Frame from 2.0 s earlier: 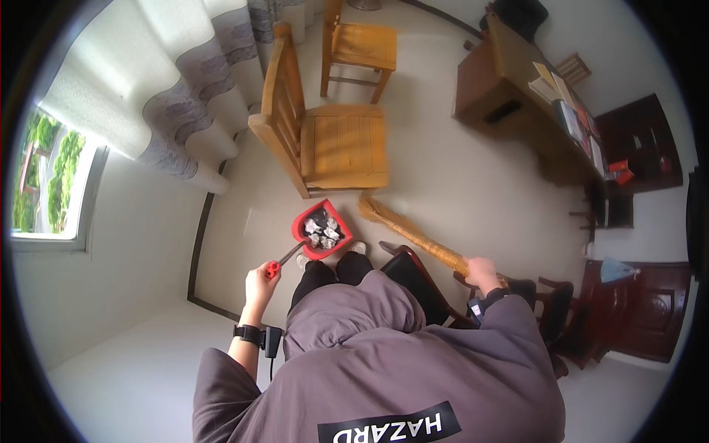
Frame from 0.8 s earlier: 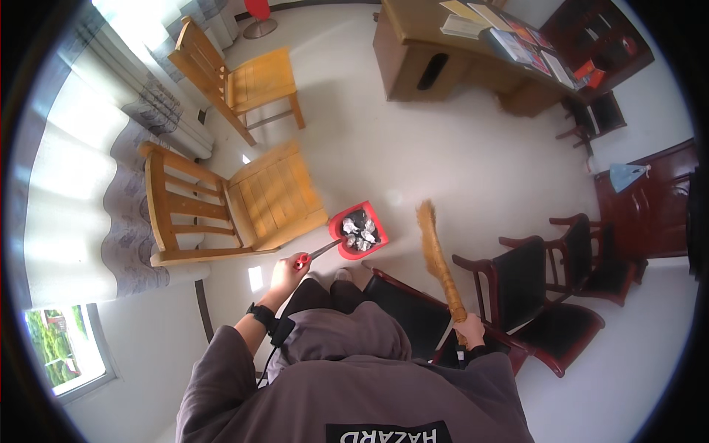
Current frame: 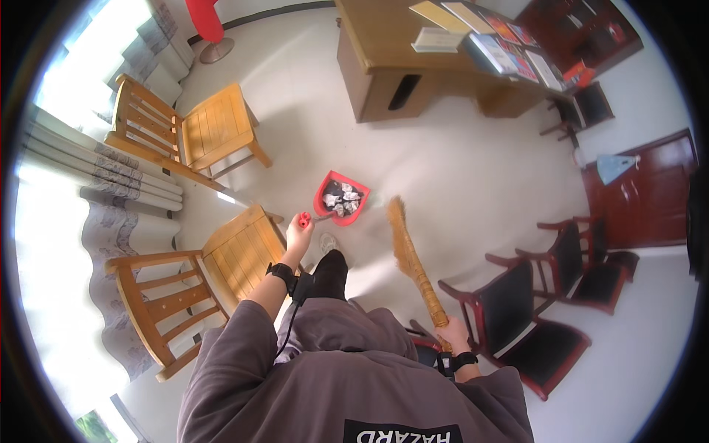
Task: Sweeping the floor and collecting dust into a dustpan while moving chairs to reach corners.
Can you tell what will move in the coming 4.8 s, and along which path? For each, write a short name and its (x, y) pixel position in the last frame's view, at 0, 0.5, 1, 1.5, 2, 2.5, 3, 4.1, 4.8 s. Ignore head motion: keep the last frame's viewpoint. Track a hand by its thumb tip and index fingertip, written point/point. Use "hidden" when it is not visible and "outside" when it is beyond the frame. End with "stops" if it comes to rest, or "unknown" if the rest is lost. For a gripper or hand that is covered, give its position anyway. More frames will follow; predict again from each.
straw broom: (412, 262) (415, 187) (441, 166) (452, 161) (441, 165) (425, 183) (340, 185) (254, 257) (300, 204)
red long-handled dustpan: (341, 199) (333, 180) (349, 167) (363, 156) stops
wooden slat-back chair: (222, 271) (222, 271) (222, 271) (222, 271) (222, 271) (230, 285) (235, 312) (259, 353) (249, 357)
left hand: (311, 216)/(306, 216) (320, 179)/(315, 173) (378, 141)/(364, 139) (410, 125)/(390, 127) (302, 192)/(292, 190) (159, 329)/(153, 340) (196, 379)/(201, 392) outside (286, 442)/outside
right hand: (436, 327)/(442, 319) (460, 244)/(465, 236) (498, 185)/(499, 179) (500, 172)/(498, 165) (492, 169)/(494, 164) (483, 182)/(489, 172) (412, 173)/(410, 161) (284, 248)/(287, 244) (337, 204)/(344, 197)

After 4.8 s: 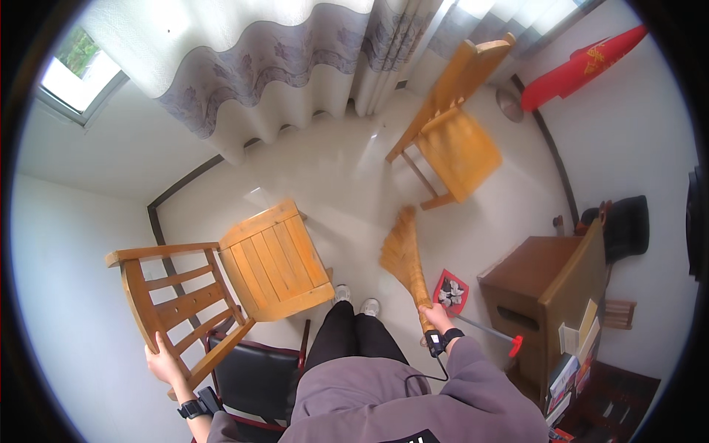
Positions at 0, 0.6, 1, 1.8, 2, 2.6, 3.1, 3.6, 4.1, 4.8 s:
straw broom: (410, 266) (316, 174) (333, 160) (387, 180) (378, 152) (363, 117) (374, 166) (410, 214) (440, 252) (462, 263)
wooden slat-back chair: (246, 275) (247, 265) (246, 274) (244, 274) (243, 270) (254, 253) stops
wooden slat-back chair: (452, 135) (452, 135) (452, 135) (452, 135) (452, 135) (452, 135) (452, 135) (453, 135) (451, 137) (423, 138)
left hand: (155, 331)/(154, 338) (155, 346)/(149, 353) (152, 365)/(145, 373) (155, 348)/(148, 355) (154, 347)/(135, 349) (160, 234)/(158, 219) (429, 57)/(426, 51) (466, 75)/(462, 65) (444, 76)/(444, 67) (429, 109)/(417, 95)
right hand: (421, 305)/(426, 307) (341, 199)/(345, 201) (372, 184)/(373, 184) (420, 228)/(420, 232) (395, 186)/(392, 196) (360, 147)/(357, 155) (398, 223)/(404, 218) (407, 292)/(418, 291) (444, 332)/(454, 328) (482, 331)/(489, 325)

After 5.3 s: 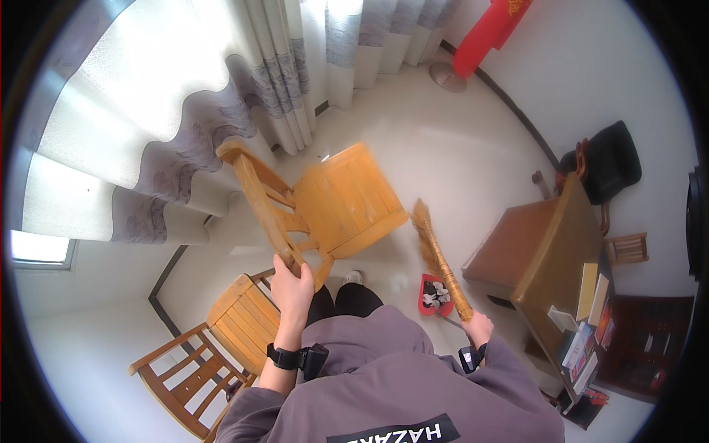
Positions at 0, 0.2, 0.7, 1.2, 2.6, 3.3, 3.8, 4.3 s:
straw broom: (435, 256) (441, 247) (431, 210) (426, 176) (353, 129) (296, 216) (335, 157) (378, 130)
wooden slat-back chair: (321, 210) (317, 209) (313, 210) (321, 209) (352, 261) (356, 272) (354, 276) (346, 272)
left hand: (303, 263)/(277, 250) (305, 267)/(278, 257) (301, 250)/(273, 244) (265, 233)/(239, 231) (351, 325)/(348, 337) (387, 353)/(379, 363) (375, 368)/(368, 376) (346, 360)/(342, 366)
right hand: (463, 321)/(472, 314) (467, 311)/(477, 303) (471, 283)/(482, 264) (469, 235)/(478, 228) (418, 113)/(413, 103) (323, 193)/(327, 188) (379, 143)/(384, 141) (428, 127)/(431, 125)

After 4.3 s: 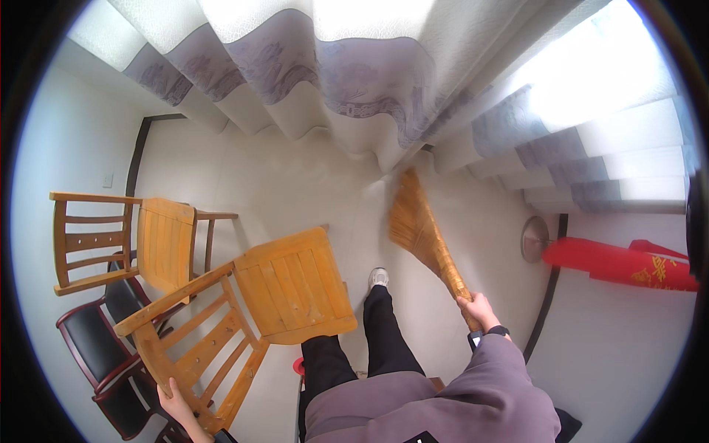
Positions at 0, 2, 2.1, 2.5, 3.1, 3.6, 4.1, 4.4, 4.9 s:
straw broom: (427, 238) (428, 231) (430, 236) (453, 272) (442, 228) (435, 251) (464, 320) (444, 308) (415, 270)
wooden slat-back chair: (260, 299) (249, 272) (249, 272) (255, 264) (251, 256) (253, 258) (265, 250) (269, 245) (256, 249)
left hand: (169, 376)/(166, 372) (137, 333)/(134, 326) (136, 331)/(133, 323) (136, 318)/(137, 314) (116, 294)/(112, 283) (118, 299)/(114, 289) (146, 279)/(134, 267) (149, 274)/(135, 263) (130, 285)/(113, 275)
right hand: (459, 295)/(465, 293) (445, 279)/(441, 283) (445, 284)/(441, 288) (454, 323)/(448, 325) (435, 260)/(426, 264) (426, 302)/(418, 304) (454, 353)/(447, 356) (429, 345)/(425, 343) (409, 313)/(405, 310)

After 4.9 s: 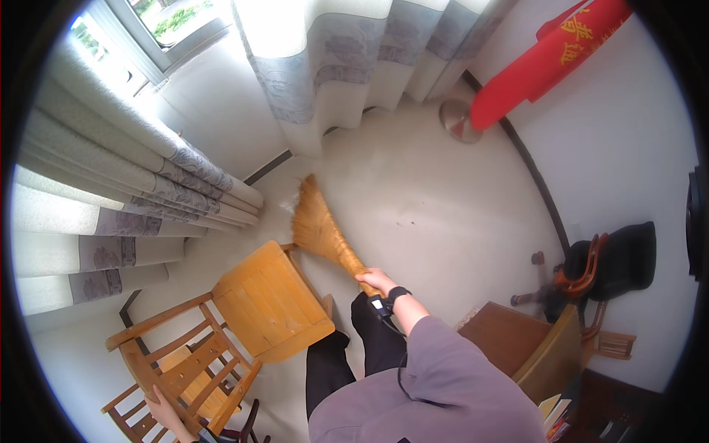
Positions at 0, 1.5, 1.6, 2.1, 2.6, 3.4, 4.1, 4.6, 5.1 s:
straw broom: (330, 240) (312, 212) (317, 210) (415, 207) (334, 187) (402, 149) (451, 203) (422, 119) (426, 120)
wooden slat-back chair: (244, 321) (239, 305) stops
left hand: (153, 385)/(146, 388) (239, 325)/(242, 323) (234, 319)/(237, 316) (240, 278)/(242, 275) (254, 300)/(258, 300) (277, 268)/(283, 269) (317, 181)/(322, 181) (358, 71)/(370, 59) (354, 83)/(364, 79)
right hand: (355, 274)/(357, 274) (346, 243)/(356, 238) (359, 247)/(371, 242) (443, 253)/(454, 251) (379, 205)/(385, 206) (442, 171)/(443, 176) (467, 252)/(464, 257) (423, 144)/(420, 154) (427, 144)/(423, 154)

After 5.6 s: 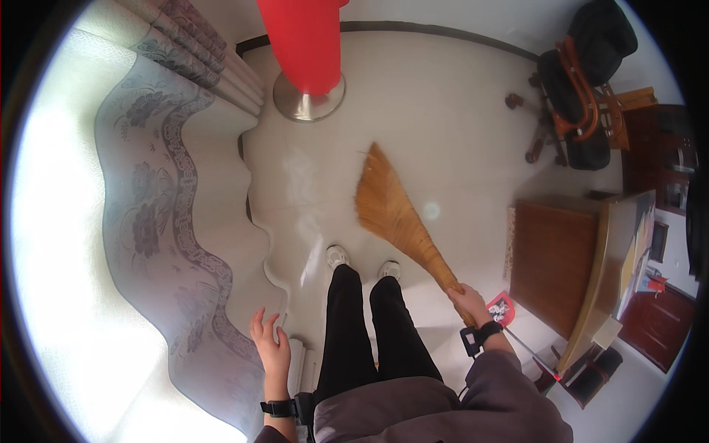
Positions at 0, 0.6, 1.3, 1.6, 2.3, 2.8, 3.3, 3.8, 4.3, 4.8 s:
straw broom: (404, 225) (322, 187) (409, 199) (448, 237) (433, 150) (380, 40) (366, 55) (429, 103) (428, 85) (331, 48)
red flag on a metal stand: (305, 44) (305, 44) (305, 44) (305, 44) (305, 44) outside outside outside outside (149, 2)
left hand: (276, 329)/(275, 315) (279, 331)/(279, 319) (288, 319)/(291, 309) (313, 301)/(317, 291) (294, 137)/(299, 112) outside unknown
right hand: (450, 288)/(455, 287) (362, 229)/(370, 226) (444, 260)/(450, 263) (465, 294)/(463, 299) (440, 209)/(433, 218) (371, 55)/(364, 71) (367, 84)/(368, 103) (436, 140)/(433, 157) (444, 124)/(446, 140) (359, 72)/(372, 84)

